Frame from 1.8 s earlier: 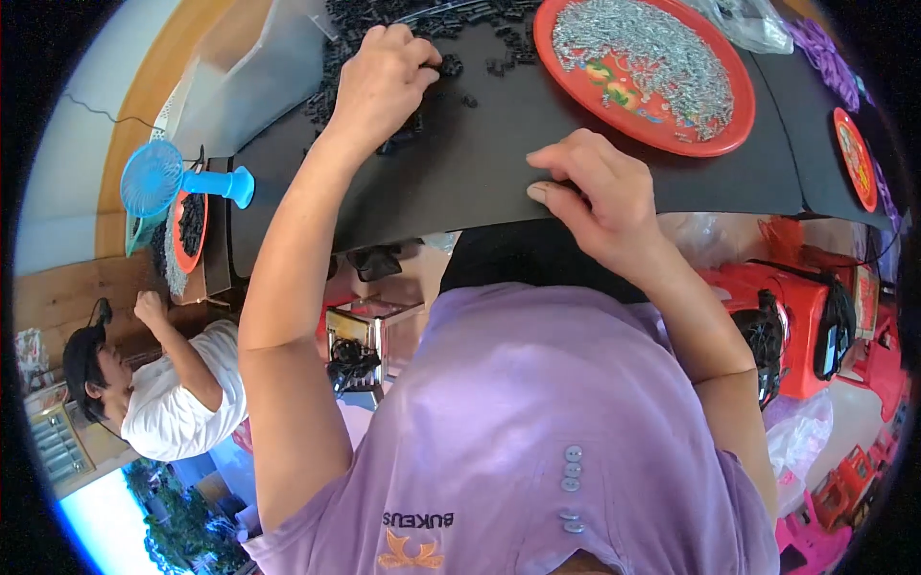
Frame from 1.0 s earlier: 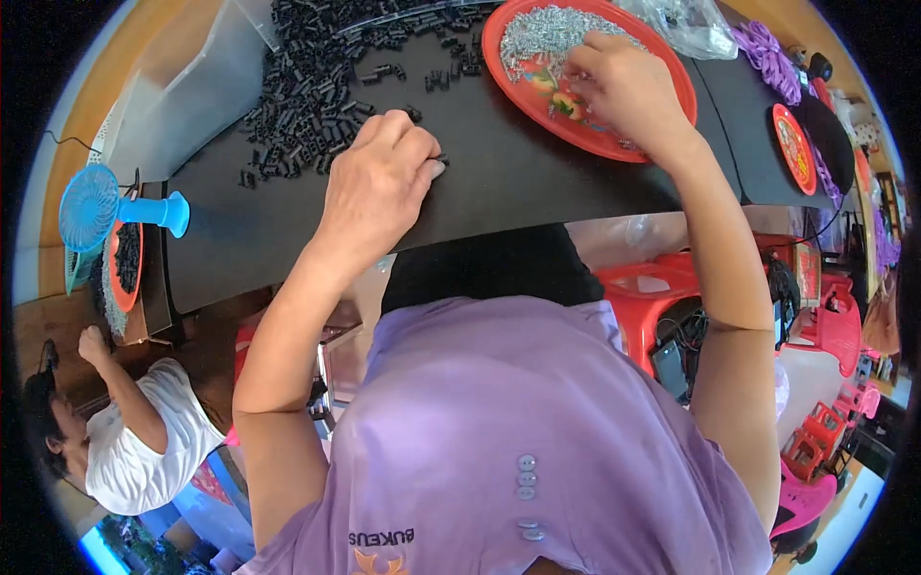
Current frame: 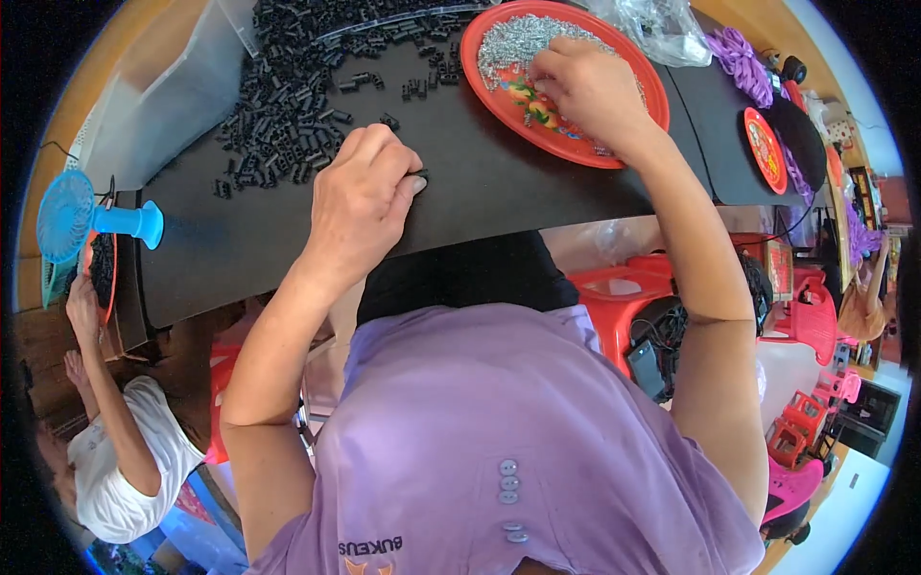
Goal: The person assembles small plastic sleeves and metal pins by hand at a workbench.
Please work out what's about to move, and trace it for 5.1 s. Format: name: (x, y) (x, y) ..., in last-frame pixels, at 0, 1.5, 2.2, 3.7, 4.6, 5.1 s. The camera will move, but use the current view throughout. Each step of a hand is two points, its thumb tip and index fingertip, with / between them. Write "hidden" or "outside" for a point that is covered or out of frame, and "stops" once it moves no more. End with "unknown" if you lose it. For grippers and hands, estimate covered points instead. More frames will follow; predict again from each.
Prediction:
black plastic sleeve: (422, 174) (397, 149) (421, 170) (410, 166) (407, 155) (397, 154)
small metal spring pin: hidden hidden hidden (545, 62) (398, 140) hidden
left hand: (413, 179)/(410, 169) (395, 157)/(397, 146) (422, 184)/(420, 174) (407, 173)/(409, 163) (403, 168)/(406, 148) (395, 161)/(397, 151)
right hand: (553, 78)/(543, 69) (552, 88)/(545, 75) (541, 81)/(534, 72) (554, 62)/(544, 56) (410, 134)/(394, 129) (414, 161)/(411, 146)

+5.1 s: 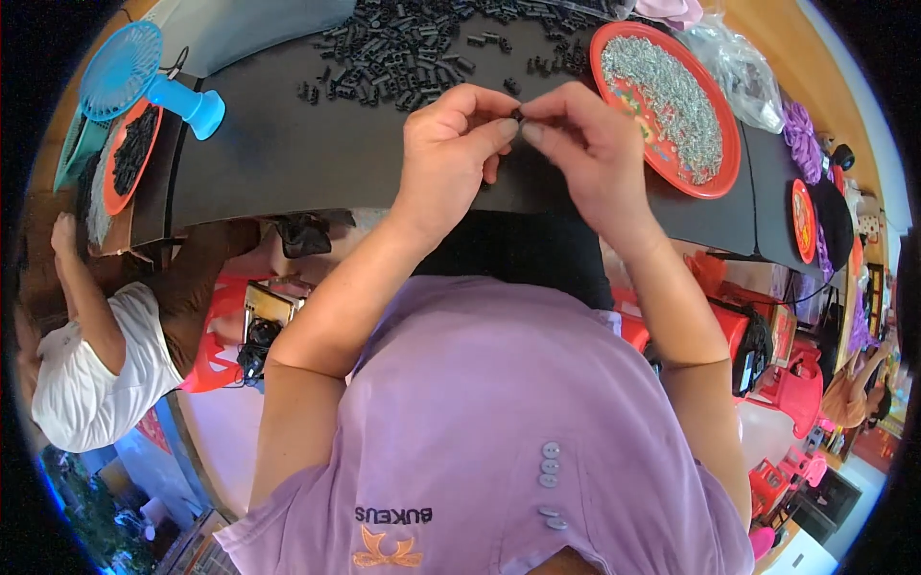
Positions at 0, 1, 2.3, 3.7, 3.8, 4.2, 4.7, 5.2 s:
black plastic sleeve: (517, 116) (543, 153) (513, 117) (511, 111) stops
black plastic insert: hidden (541, 63) (537, 67) (518, 88) (519, 85) (517, 86) (517, 91) (513, 102)
left hand: (512, 123)/(517, 114) (533, 160)/(537, 151) (510, 124)/(518, 112) (506, 116)/(508, 107) stops
right hand: (533, 129)/(535, 114) (554, 64)/(547, 50) (545, 77)/(538, 71) (541, 78)/(526, 73) (534, 81)/(528, 82) (535, 81)/(522, 77) (531, 89)/(521, 92) (520, 93)/(519, 98)

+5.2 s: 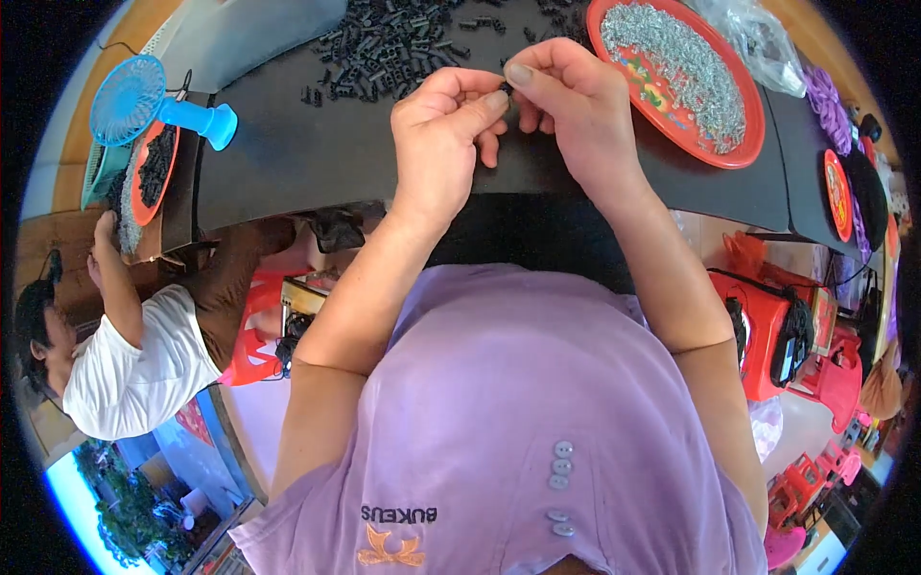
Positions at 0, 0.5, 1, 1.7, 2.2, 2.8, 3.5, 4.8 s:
black plastic sleeve: (507, 89) (503, 88) (506, 89) (494, 94) (494, 96) (495, 100) (493, 104) (507, 108)
left hand: (498, 94)/(500, 84) (499, 91)/(499, 83) (498, 90)/(499, 86) (472, 84)/(485, 82) (478, 89)/(492, 83) (476, 90)/(488, 91) (472, 90)/(493, 94) (488, 105)/(501, 102)
right hand: (511, 70)/(512, 76) (510, 83)/(513, 81) (514, 82)/(515, 74) (488, 113)/(495, 67) (504, 110)/(509, 77) (504, 97)/(507, 72) (489, 122)/(515, 100) (501, 123)/(522, 97)

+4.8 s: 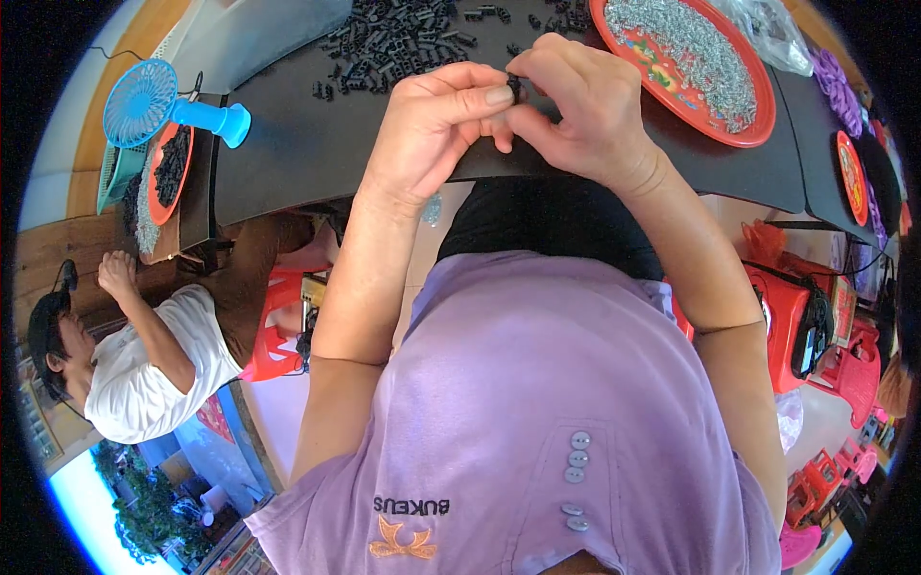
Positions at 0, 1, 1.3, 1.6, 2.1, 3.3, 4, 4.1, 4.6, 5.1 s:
left hand: (496, 90)/(509, 87) (471, 72)/(505, 84) (474, 74)/(505, 87) (475, 75)/(503, 85) (494, 96)/(507, 90) (500, 90)/(509, 95) (480, 73)/(493, 75) (480, 74)/(494, 76) (473, 69)/(500, 82) (512, 92)/(513, 102)
right hand: (510, 108)/(528, 81) (500, 115)/(519, 84) (499, 122)/(517, 87) (499, 118)/(520, 87) (508, 115)/(512, 86) (521, 93)/(519, 80) (499, 106)/(513, 67) (497, 107)/(511, 72) (508, 116)/(526, 91) (501, 119)/(518, 79)

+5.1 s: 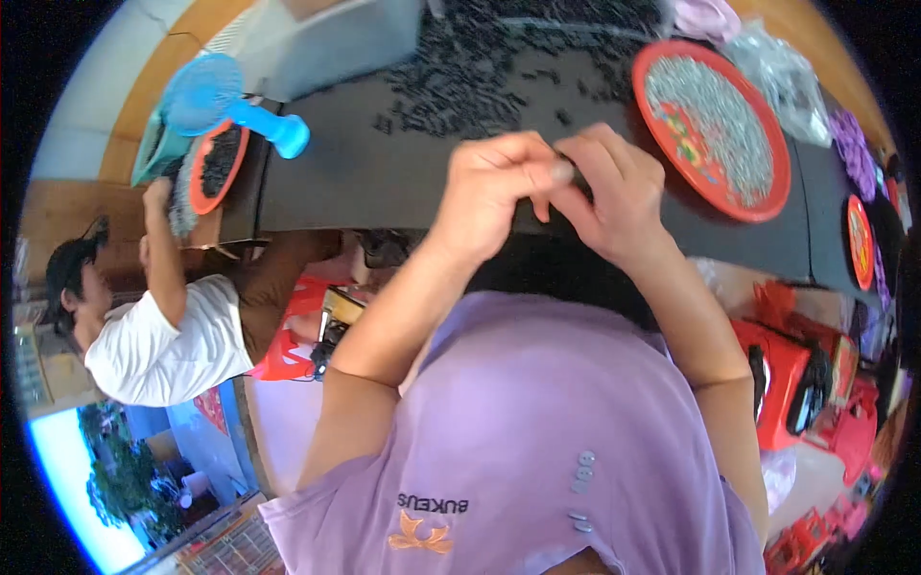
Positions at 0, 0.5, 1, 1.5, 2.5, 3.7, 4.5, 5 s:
black plastic sleeve: hidden hidden (575, 82) (553, 109) hidden (560, 126) (560, 126) hidden
small metal spring pin: hidden hidden hidden hidden (651, 135) (598, 175) stops
left hand: (557, 160)/(557, 168) outside (565, 81)/(567, 69) (545, 113)/(549, 100) (643, 149)/(638, 136) (582, 174)/(586, 175) (580, 184)/(578, 182) (551, 131)/(553, 116)
right hand: (544, 180)/(564, 148) (601, 231)/(615, 210) (606, 231)/(620, 212) (698, 175)/(697, 160) (664, 128)/(654, 127) (610, 180)/(604, 166) (605, 180)/(601, 178) (603, 183)/(606, 179)

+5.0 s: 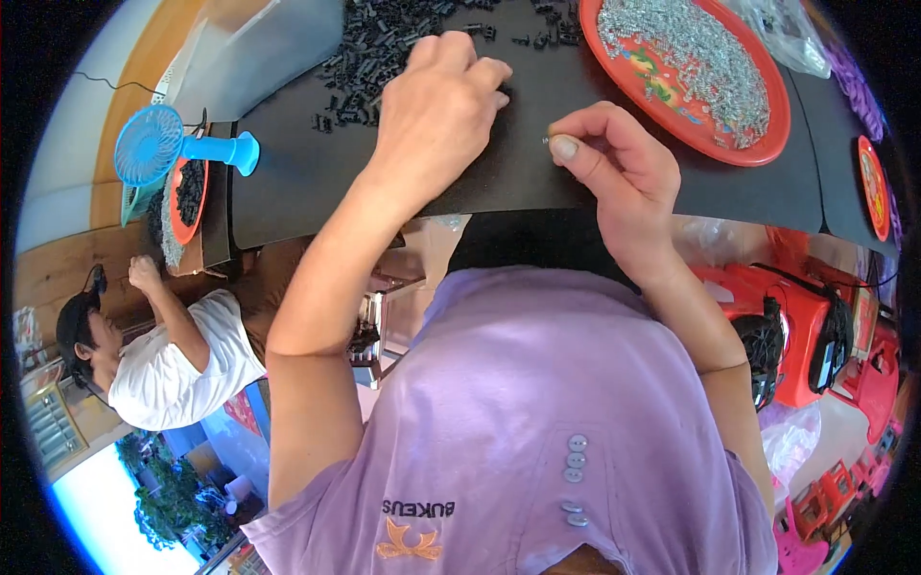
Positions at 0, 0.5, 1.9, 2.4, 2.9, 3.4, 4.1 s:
black plastic sleeve: hidden hidden (550, 125) (526, 123) (508, 119) (491, 115) (496, 106)
black plastic insert: hidden hidden hidden hidden hidden (537, 35) (504, 89)
left hand: (496, 93)/(495, 76) (509, 77)/(500, 78) (530, 122)/(552, 118) (500, 115)/(516, 94) (489, 116)/(510, 124) (477, 117)/(501, 110) (483, 111)/(496, 98)
right hand: (558, 143)/(563, 137) (560, 141)/(563, 132) (570, 130)/(570, 118) (547, 123)/(540, 104) (517, 129)/(515, 109) (547, 33)/(538, 19) (513, 78)/(497, 75)

